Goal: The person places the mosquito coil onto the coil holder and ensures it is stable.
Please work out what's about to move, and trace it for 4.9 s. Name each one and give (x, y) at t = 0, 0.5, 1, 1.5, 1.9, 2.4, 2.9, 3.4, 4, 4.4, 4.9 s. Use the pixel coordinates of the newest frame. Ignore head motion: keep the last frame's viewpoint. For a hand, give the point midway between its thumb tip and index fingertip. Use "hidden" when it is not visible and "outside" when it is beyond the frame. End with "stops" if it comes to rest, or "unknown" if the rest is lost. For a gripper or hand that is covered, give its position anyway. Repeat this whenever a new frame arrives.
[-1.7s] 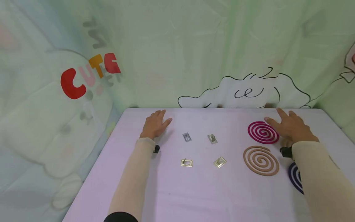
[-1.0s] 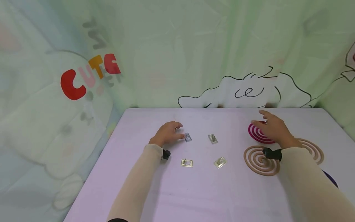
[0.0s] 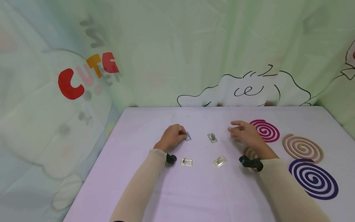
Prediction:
small silver metal coil holder: (187, 136) (188, 137) (188, 138) (188, 139) (191, 138) (195, 138) stops
left hand: (194, 136) (195, 137) (196, 137) (196, 139) (199, 138) (202, 138) stops
right hand: (237, 125) (229, 128) (221, 129) (212, 131) (206, 134) stops

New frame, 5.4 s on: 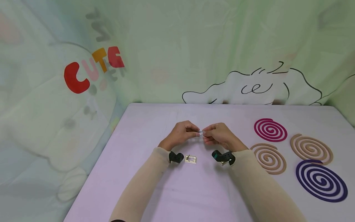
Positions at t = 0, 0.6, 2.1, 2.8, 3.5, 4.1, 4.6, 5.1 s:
right hand: (211, 133) (211, 133) (212, 133) (212, 132) (212, 133) (212, 134) (214, 135) (222, 133)

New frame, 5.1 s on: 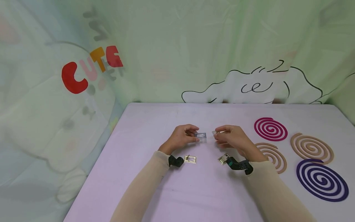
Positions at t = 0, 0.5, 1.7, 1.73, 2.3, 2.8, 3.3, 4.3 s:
tan mosquito coil: (268, 158) (268, 158) (268, 158) (268, 158) (267, 158) (266, 157) (265, 157) (259, 151)
right hand: (222, 132) (254, 133) unknown

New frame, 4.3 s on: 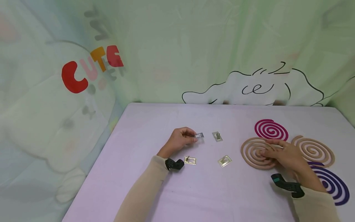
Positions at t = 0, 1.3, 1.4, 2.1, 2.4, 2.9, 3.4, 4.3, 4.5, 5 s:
small silver metal coil holder: (199, 136) (204, 138) (205, 138) (207, 139) (207, 139) (208, 139) (208, 138) hidden hidden hidden
tan mosquito coil: (259, 153) (243, 144) (241, 143) (228, 139) (222, 138) (215, 136) (211, 135) (208, 136) stops
left hand: (204, 138) (210, 138) (211, 138) (213, 140) (213, 141) (213, 141) (215, 140) stops
right hand: (271, 146) (254, 137) (252, 136) (240, 133) (235, 131) (227, 130) (224, 129) (220, 130) stops

